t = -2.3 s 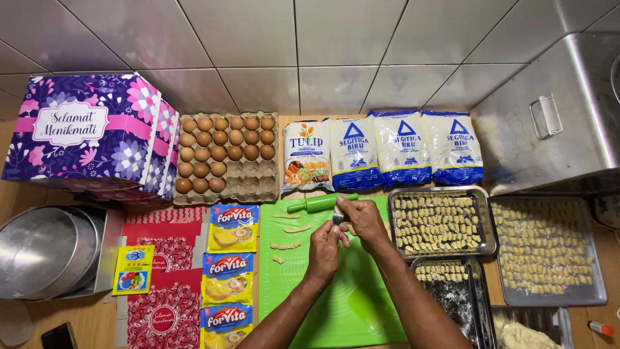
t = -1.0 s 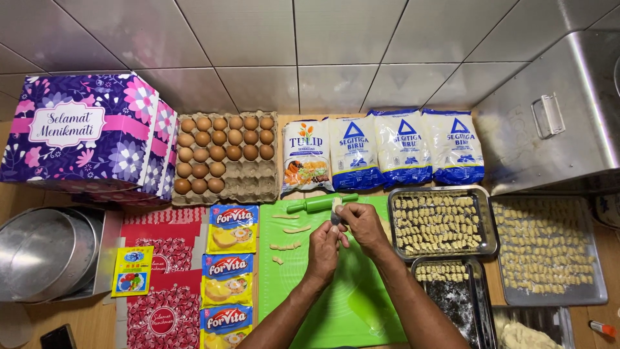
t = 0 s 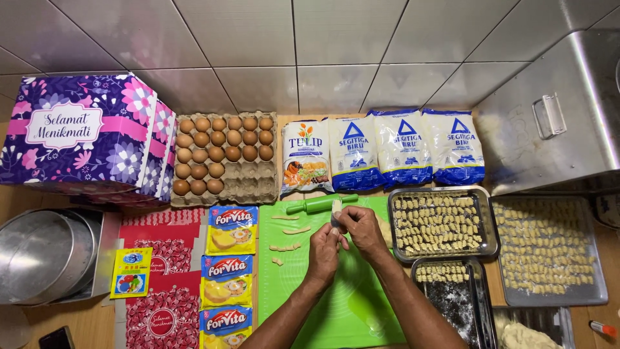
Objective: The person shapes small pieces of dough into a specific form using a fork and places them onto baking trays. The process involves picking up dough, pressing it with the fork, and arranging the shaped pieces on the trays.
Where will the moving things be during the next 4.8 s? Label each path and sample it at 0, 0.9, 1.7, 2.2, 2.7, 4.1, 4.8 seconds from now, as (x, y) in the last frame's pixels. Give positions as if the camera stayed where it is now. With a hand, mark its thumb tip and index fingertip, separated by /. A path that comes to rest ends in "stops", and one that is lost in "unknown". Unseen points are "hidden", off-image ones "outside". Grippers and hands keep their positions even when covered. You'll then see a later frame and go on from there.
metal fork: (335, 226) (336, 225) (339, 227) (339, 227) (340, 230) (344, 245) (364, 262)
small dough piece: (336, 206) (337, 205) (340, 205) (341, 206) (343, 205) (357, 216) (406, 241)
left hand: (337, 229)/(348, 230) (337, 231)/(348, 232) (338, 232)/(349, 234) (339, 232)/(350, 234) (341, 234)/(351, 238) (344, 248)/(354, 253) (365, 264)/(374, 271)
right hand: (336, 212)/(338, 222) (335, 203)/(337, 222) (333, 208)/(340, 225) (342, 198)/(344, 219) (345, 200)/(348, 221) (365, 214)/(358, 214) (409, 240)/(406, 237)

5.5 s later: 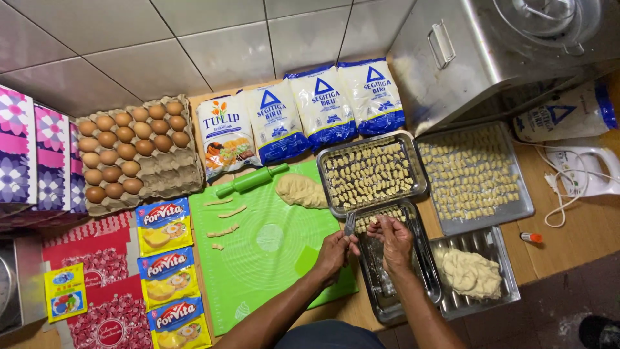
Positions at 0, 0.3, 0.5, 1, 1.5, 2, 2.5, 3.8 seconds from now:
metal fork: (348, 234) (343, 245) (333, 249) (331, 248) (330, 245) (331, 243) (327, 243) (248, 264)
small dough piece: (374, 221) (370, 239) (365, 240) (362, 238) stops
left hand: (349, 237)/(357, 241) (343, 249)/(351, 251) (335, 253)/(343, 255) (332, 253)/(339, 254) (331, 250)/(339, 252) (332, 248)/(339, 251) (327, 248)/(335, 250) (250, 266)/(257, 264)
right hand: (382, 219)/(377, 219) (375, 240)/(372, 237) (369, 246)/(367, 240) (365, 240)/(361, 238) (364, 241)/(364, 237) (367, 239)/(364, 236) (366, 239)/(365, 234) (252, 224)/(248, 218)

